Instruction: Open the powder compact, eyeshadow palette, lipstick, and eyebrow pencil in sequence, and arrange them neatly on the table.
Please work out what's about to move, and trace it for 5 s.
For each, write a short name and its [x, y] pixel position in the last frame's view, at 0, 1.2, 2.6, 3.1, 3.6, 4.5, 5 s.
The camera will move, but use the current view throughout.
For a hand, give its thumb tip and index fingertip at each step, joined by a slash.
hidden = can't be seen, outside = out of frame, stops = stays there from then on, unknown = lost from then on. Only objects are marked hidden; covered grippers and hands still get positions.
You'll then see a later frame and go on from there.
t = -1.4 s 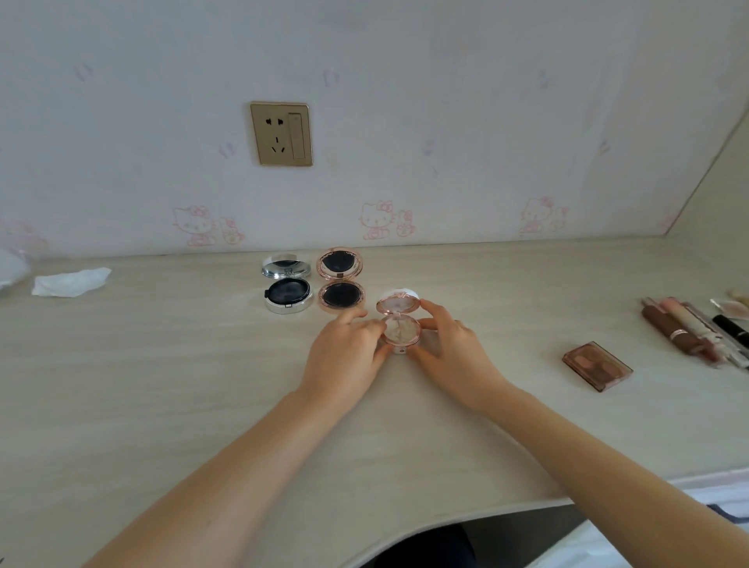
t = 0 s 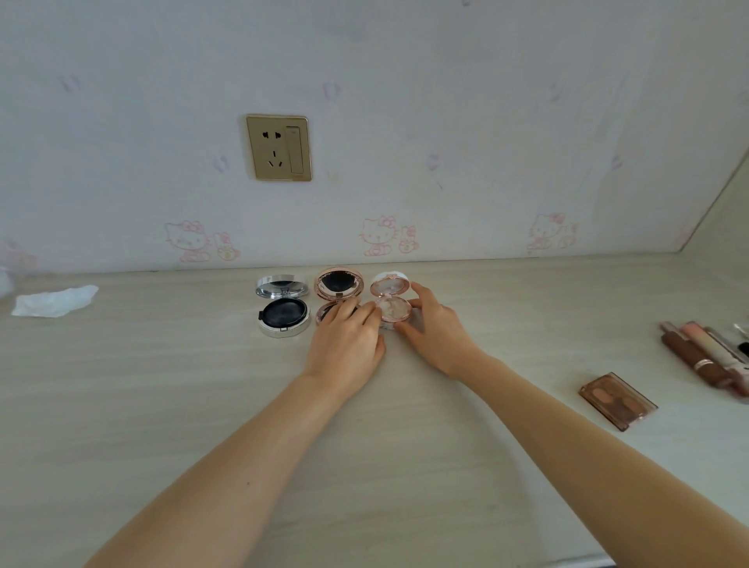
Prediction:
brown four-color eyeshadow palette: [617, 401] [624, 404] [465, 376] [393, 385] [372, 405] [335, 413] [291, 429]
left hand: [372, 341]/[370, 320] [621, 424]/[579, 368] [436, 357]/[441, 347] [376, 370]/[402, 373] [360, 378]/[389, 390] [331, 422]/[322, 383] [277, 451]/[280, 430]
right hand: [396, 321]/[410, 283] [660, 414]/[626, 371] [472, 397]/[459, 349] [389, 415]/[380, 347] [392, 396]/[373, 372] [357, 346]/[341, 355] [297, 376]/[285, 374]

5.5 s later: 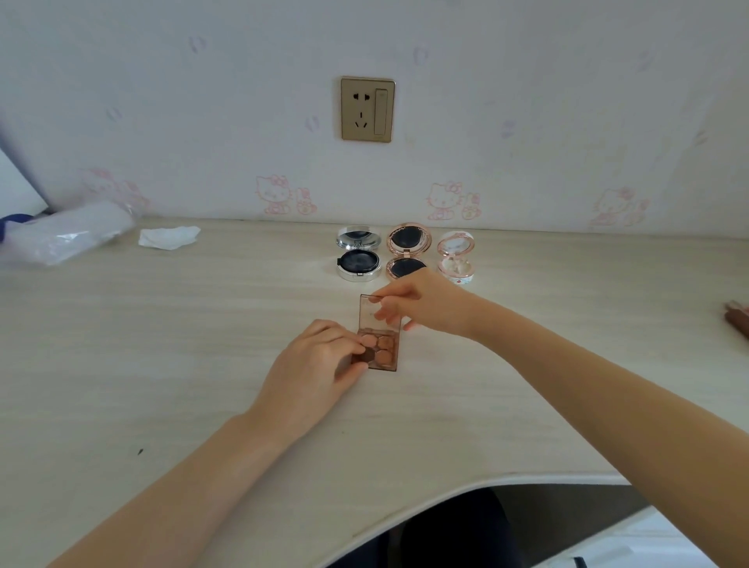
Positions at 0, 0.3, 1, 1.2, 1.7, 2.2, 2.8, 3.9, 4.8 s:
brown four-color eyeshadow palette: [378, 345] [378, 346] [365, 315] [360, 304] [357, 296] stops
left hand: [365, 364]/[364, 349] [363, 365]/[365, 350] [346, 329]/[355, 317] [339, 317]/[349, 305] [336, 309]/[345, 301] [340, 313]/[348, 302] [415, 310]/[422, 300] [746, 352]/[746, 354] outside
right hand: [383, 302]/[370, 300] [399, 336]/[402, 301] [380, 327]/[382, 296] [376, 316]/[375, 291] [372, 307]/[372, 290] [375, 310]/[377, 299] [476, 321]/[474, 291] outside outside

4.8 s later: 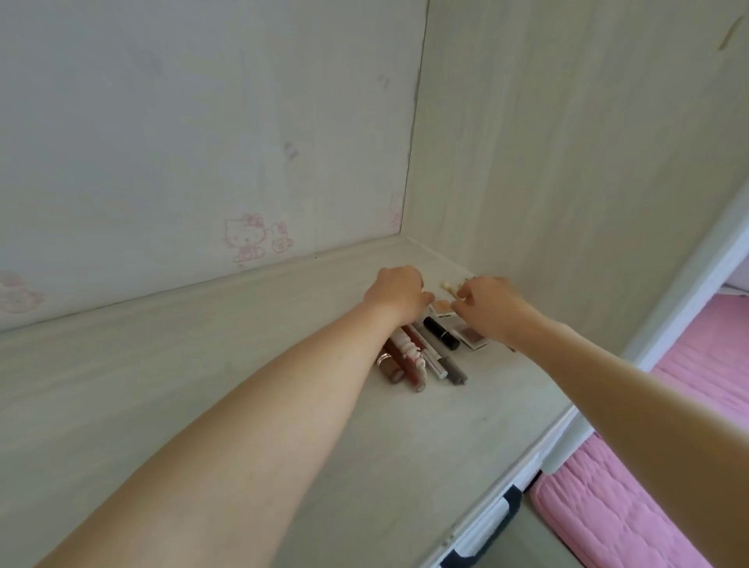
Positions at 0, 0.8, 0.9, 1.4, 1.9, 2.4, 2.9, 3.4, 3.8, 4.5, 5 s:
orange eyeshadow in clear square case: [441, 307] [430, 281] [413, 279] [289, 321] outside outside outside outside outside outside outside
left hand: [430, 291]/[417, 286] [432, 280]/[427, 269] [417, 275]/[413, 265] [277, 286]/[301, 298] outside/[36, 427] outside outside outside outside outside outside
right hand: [452, 300]/[462, 310] [437, 291]/[446, 272] [423, 294]/[432, 262] [290, 341]/[313, 301] outside/[65, 412] outside outside outside outside outside outside

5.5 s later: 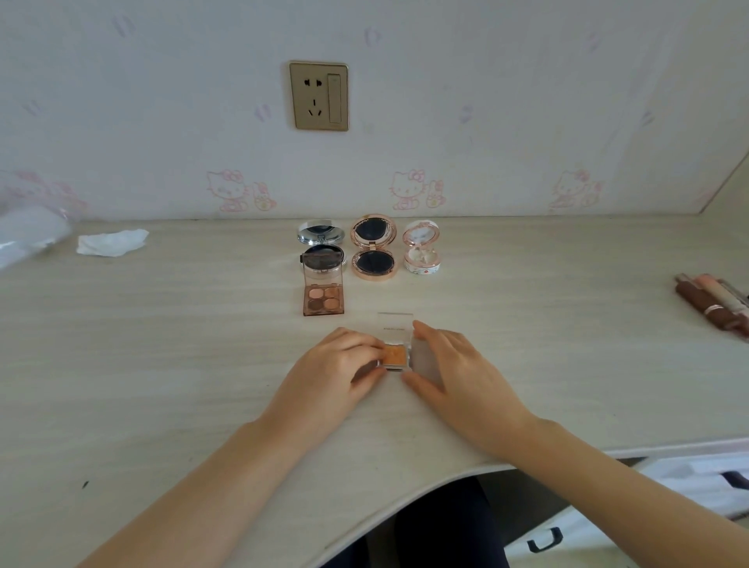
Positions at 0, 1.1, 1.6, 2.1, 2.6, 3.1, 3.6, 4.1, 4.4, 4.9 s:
orange eyeshadow in clear square case: [394, 355] [385, 302] stops
left hand: [383, 368]/[389, 354] [357, 332]/[366, 320] [367, 327]/[373, 313] [468, 332]/[473, 320] [672, 347]/[676, 327] outside outside outside outside outside
right hand: [403, 369]/[414, 315] [404, 304]/[399, 298] [407, 305]/[400, 295] [514, 330]/[511, 299] outside outside outside outside outside outside

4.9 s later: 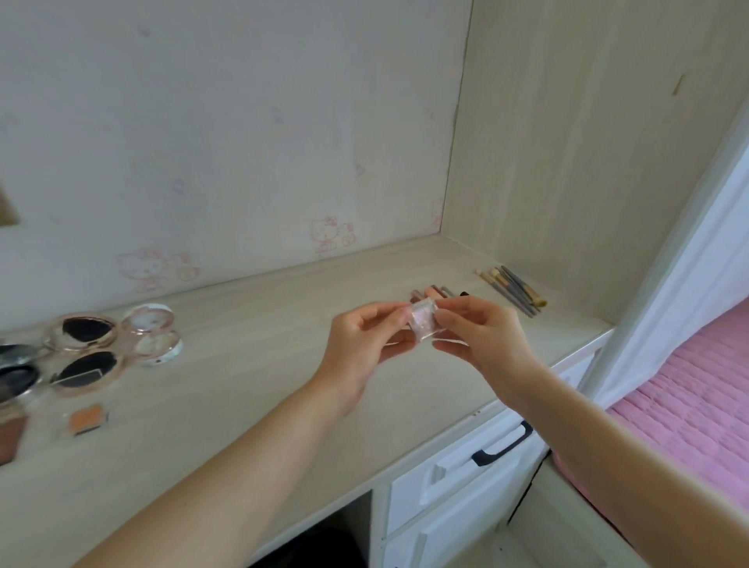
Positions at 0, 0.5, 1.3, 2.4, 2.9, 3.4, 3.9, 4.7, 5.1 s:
mauve eyeshadow in clear square case: [424, 320] [260, 367] [88, 434] [160, 446] [165, 446] [164, 447] [163, 430] [160, 395] [158, 396]
left hand: [407, 315]/[412, 311] [250, 352]/[272, 350] [50, 435]/[93, 408] [134, 472]/[143, 460] [137, 471]/[144, 455] [136, 470]/[145, 452] [138, 450]/[145, 439] [135, 419]/[136, 412] [133, 417]/[135, 408]
right hand: [438, 315]/[432, 310] [253, 360]/[246, 360] [112, 420]/[109, 434] [150, 412]/[150, 415] [168, 403]/[157, 413] [193, 426]/[187, 393] [179, 433]/[180, 402] [173, 397]/[176, 383] [170, 396]/[174, 376]

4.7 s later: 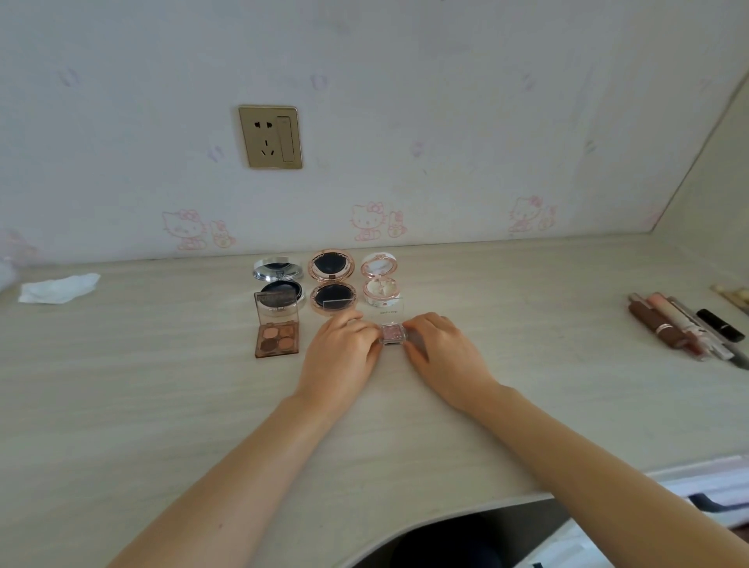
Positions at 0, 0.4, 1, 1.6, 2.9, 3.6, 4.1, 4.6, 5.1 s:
brown lipstick tube with gold band: [658, 326] [658, 326] [658, 326] [658, 326] [665, 311] [606, 295] [464, 332] [364, 367] [347, 378]
left hand: [377, 348]/[378, 342] [379, 346]/[379, 338] [444, 344]/[451, 339] [619, 345]/[620, 343] [660, 288]/[637, 287] [610, 307]/[600, 293] [464, 348]/[463, 327] [369, 382]/[371, 351] [328, 389]/[346, 369]
right hand: [408, 338]/[405, 327] [408, 337]/[405, 320] [517, 349]/[510, 323] [680, 364]/[672, 343] [684, 336]/[684, 328] [606, 330]/[607, 326] [495, 308]/[492, 308] [398, 352]/[394, 355] [371, 385]/[361, 361]

